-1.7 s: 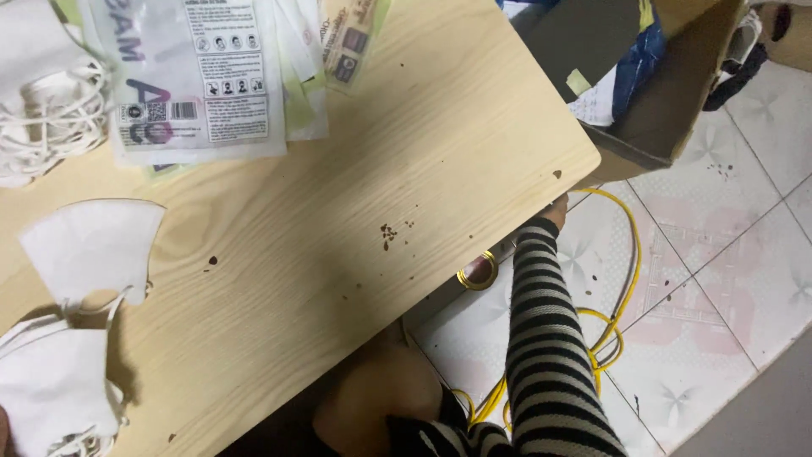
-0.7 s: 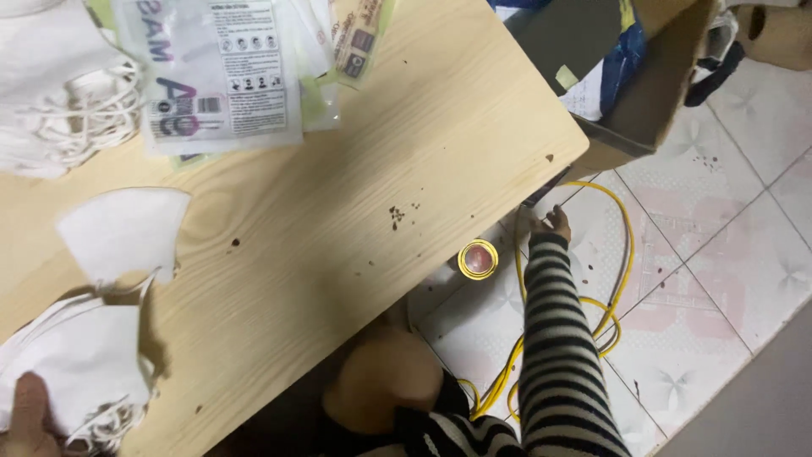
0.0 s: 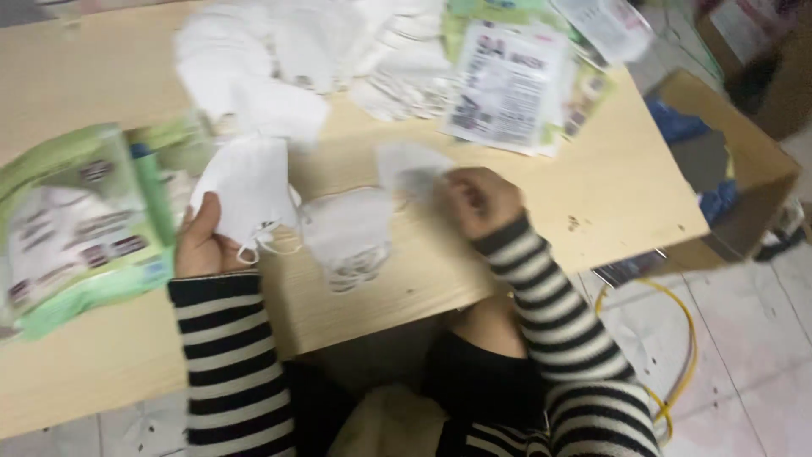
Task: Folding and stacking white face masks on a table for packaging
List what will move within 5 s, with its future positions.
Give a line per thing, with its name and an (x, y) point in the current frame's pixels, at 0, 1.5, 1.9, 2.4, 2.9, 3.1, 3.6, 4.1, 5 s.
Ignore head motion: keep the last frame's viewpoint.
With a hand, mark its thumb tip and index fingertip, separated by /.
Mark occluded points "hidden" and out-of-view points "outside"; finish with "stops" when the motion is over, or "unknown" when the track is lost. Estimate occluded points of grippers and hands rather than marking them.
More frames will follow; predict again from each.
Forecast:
stack of white face masks: (247, 193) (336, 233) (266, 202) (301, 218) (340, 227) (346, 230) (348, 232) (362, 232) (359, 230)
small stack of white face masks: (346, 234) hidden (335, 233) (404, 174) (424, 167) (426, 158) stops
left hand: (214, 190)/(211, 181) (319, 212)/(322, 207) (237, 198)/(244, 177) (276, 203)/(260, 204) (320, 215)/(308, 188) (325, 219)/(332, 206) (298, 191)/(331, 200) (326, 212)/(329, 206) (321, 204)/(328, 196)
right hand: (449, 186)/(452, 175) (340, 212)/(337, 203) (321, 258)/(325, 191) (398, 205)/(411, 152) (431, 162)/(441, 134) (439, 156)/(438, 140) (379, 169)/(381, 165) (429, 148)/(430, 129) (440, 152)/(446, 143)

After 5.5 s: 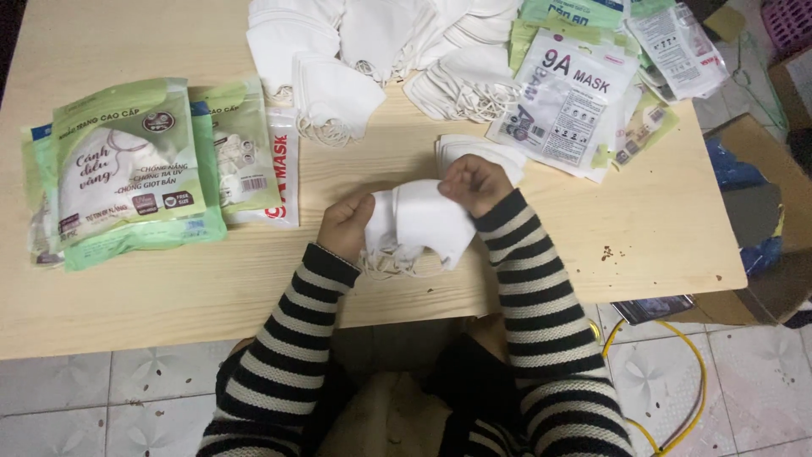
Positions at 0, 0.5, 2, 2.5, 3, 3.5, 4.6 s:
white face mask: (434, 220) (413, 225) hidden hidden hidden hidden hidden
white face mask: hidden hidden hidden (467, 168) (410, 201) (392, 207) hidden
left hand: (373, 190)/(386, 191) (373, 194)/(386, 197) (374, 190)/(377, 176) (363, 199)/(369, 191) (359, 190)/(364, 181) (360, 186)/(366, 182) (372, 195)/(372, 186)
right hand: (439, 187)/(444, 178) (415, 193)/(422, 187) (483, 171)/(503, 147) (500, 156)/(496, 147) (437, 170)/(444, 160) (417, 175)/(421, 169) (488, 170)/(502, 151)

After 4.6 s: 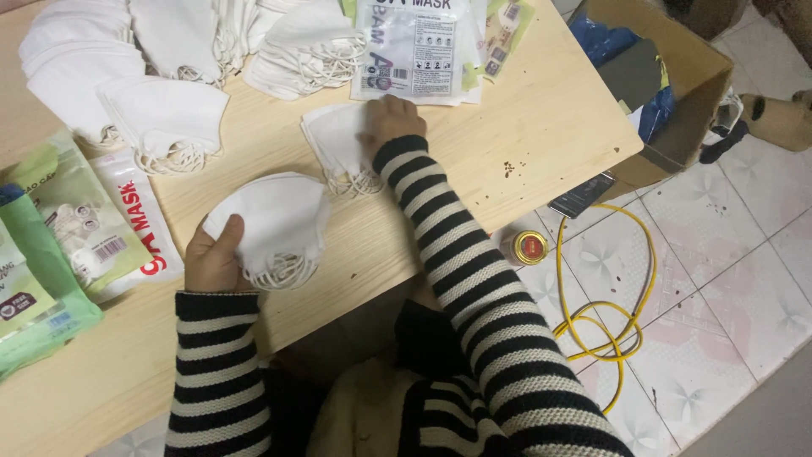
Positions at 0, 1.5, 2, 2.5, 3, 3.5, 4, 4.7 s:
white face mask: hidden hidden (345, 136) (294, 199) hidden hidden hidden hidden
white face mask: hidden hidden hidden hidden hidden (345, 138) (277, 218) hidden
left hand: (239, 212)/(237, 202) (247, 211)/(239, 198) (247, 214)/(239, 201) (225, 211)/(232, 202) (247, 217)/(228, 196) (251, 218)/(231, 196) (230, 206)/(229, 198) (246, 221)/(205, 199)
right hand: (364, 134)/(371, 110) (308, 175)/(305, 169) (364, 150)/(367, 141) (305, 193)/(301, 183) (343, 152)/(341, 143) (360, 142)/(359, 132) (294, 217)/(289, 207) (355, 143)/(356, 140)

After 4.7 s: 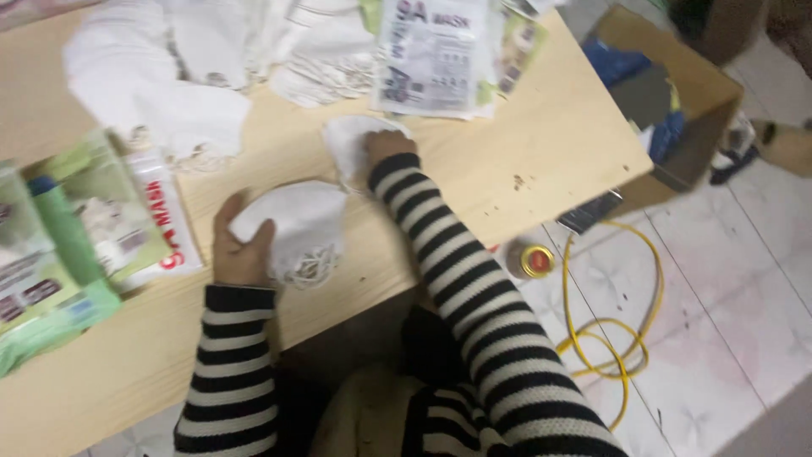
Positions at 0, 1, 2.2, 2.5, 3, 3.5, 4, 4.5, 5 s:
stack of white face masks: (298, 228) (296, 228) (297, 229) (297, 223) (293, 223) (270, 217) (190, 207) (248, 214) (270, 219)
small stack of white face masks: hidden hidden hidden hidden hidden hidden (299, 214) (346, 175) (348, 176)
white face mask: hidden hidden (358, 149) (358, 149) (322, 133) hidden hidden hidden hidden
left hand: (268, 221)/(230, 199) (269, 220)/(240, 202) (266, 214)/(265, 207) (252, 216)/(249, 206) (239, 216)/(247, 213) (237, 212)/(244, 215) (162, 229)/(150, 212) (210, 219)/(211, 209) (229, 215)/(234, 211)
right hand: (372, 152)/(373, 149) (358, 160)/(361, 147) (319, 207)/(313, 201) (357, 170)/(364, 151) (350, 149)/(345, 142) (287, 223)/(285, 214) (279, 278)/(278, 265) (339, 151)/(353, 145) (353, 160)/(360, 130)

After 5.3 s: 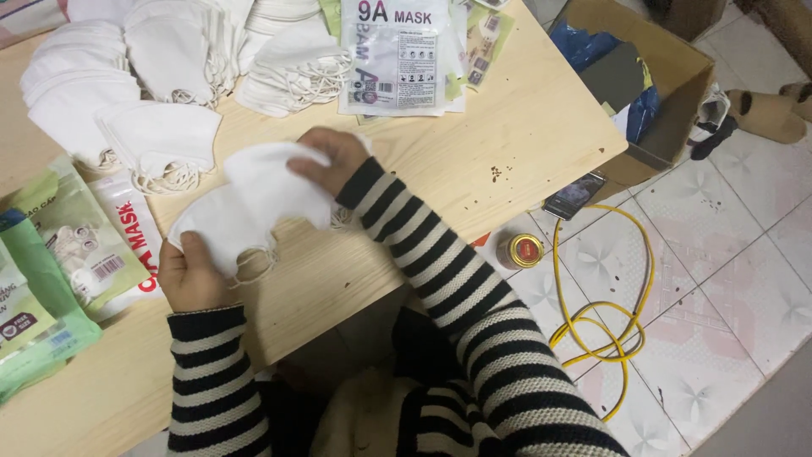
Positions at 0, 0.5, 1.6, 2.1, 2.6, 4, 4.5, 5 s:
stack of white face masks: (226, 231) (255, 238) (247, 233) (258, 238) (255, 235) (237, 236) (249, 248) (254, 247)
white face mask: (279, 184) (261, 228) hidden hidden hidden hidden hidden hidden
white face mask: hidden hidden hidden hidden hidden (285, 204) (263, 233) (272, 227)
left hand: (182, 232)/(190, 222) (213, 223)/(223, 215) (200, 225)/(212, 218) (211, 224)/(228, 216) (209, 222)/(221, 211) (197, 224)/(209, 214) (210, 218)/(233, 221) (204, 217)/(221, 211)
right hand: (289, 165)/(294, 155) (266, 201)/(268, 186) (331, 156)/(338, 139) (275, 208)/(286, 193) (320, 179)/(323, 128) (287, 183)/(283, 158) (266, 203)/(264, 193) (269, 190)/(266, 185)

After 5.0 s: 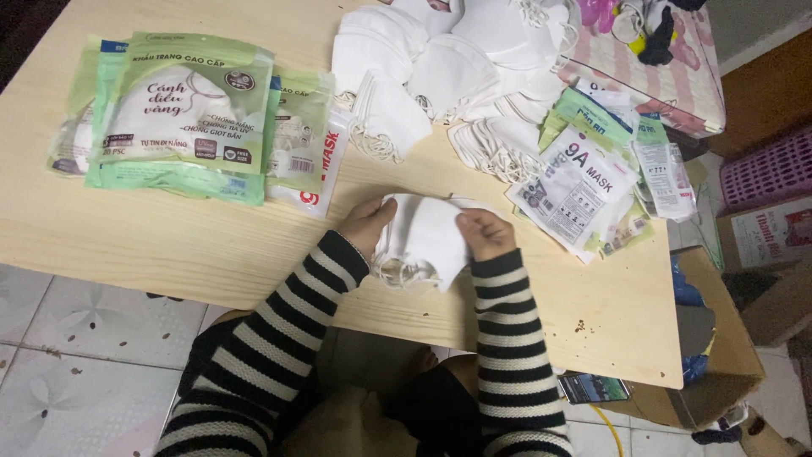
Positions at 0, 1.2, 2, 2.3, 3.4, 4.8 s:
left hand: (399, 194)/(402, 197) (391, 202)/(384, 186) (392, 217)/(396, 178) (391, 221)/(411, 225) (398, 210)/(391, 225) (390, 202)/(396, 208)
right hand: (457, 215)/(458, 210) (481, 216)/(490, 208) (466, 225)/(497, 200) (471, 224)/(492, 204) (463, 217)/(482, 194) (467, 225)/(480, 212)

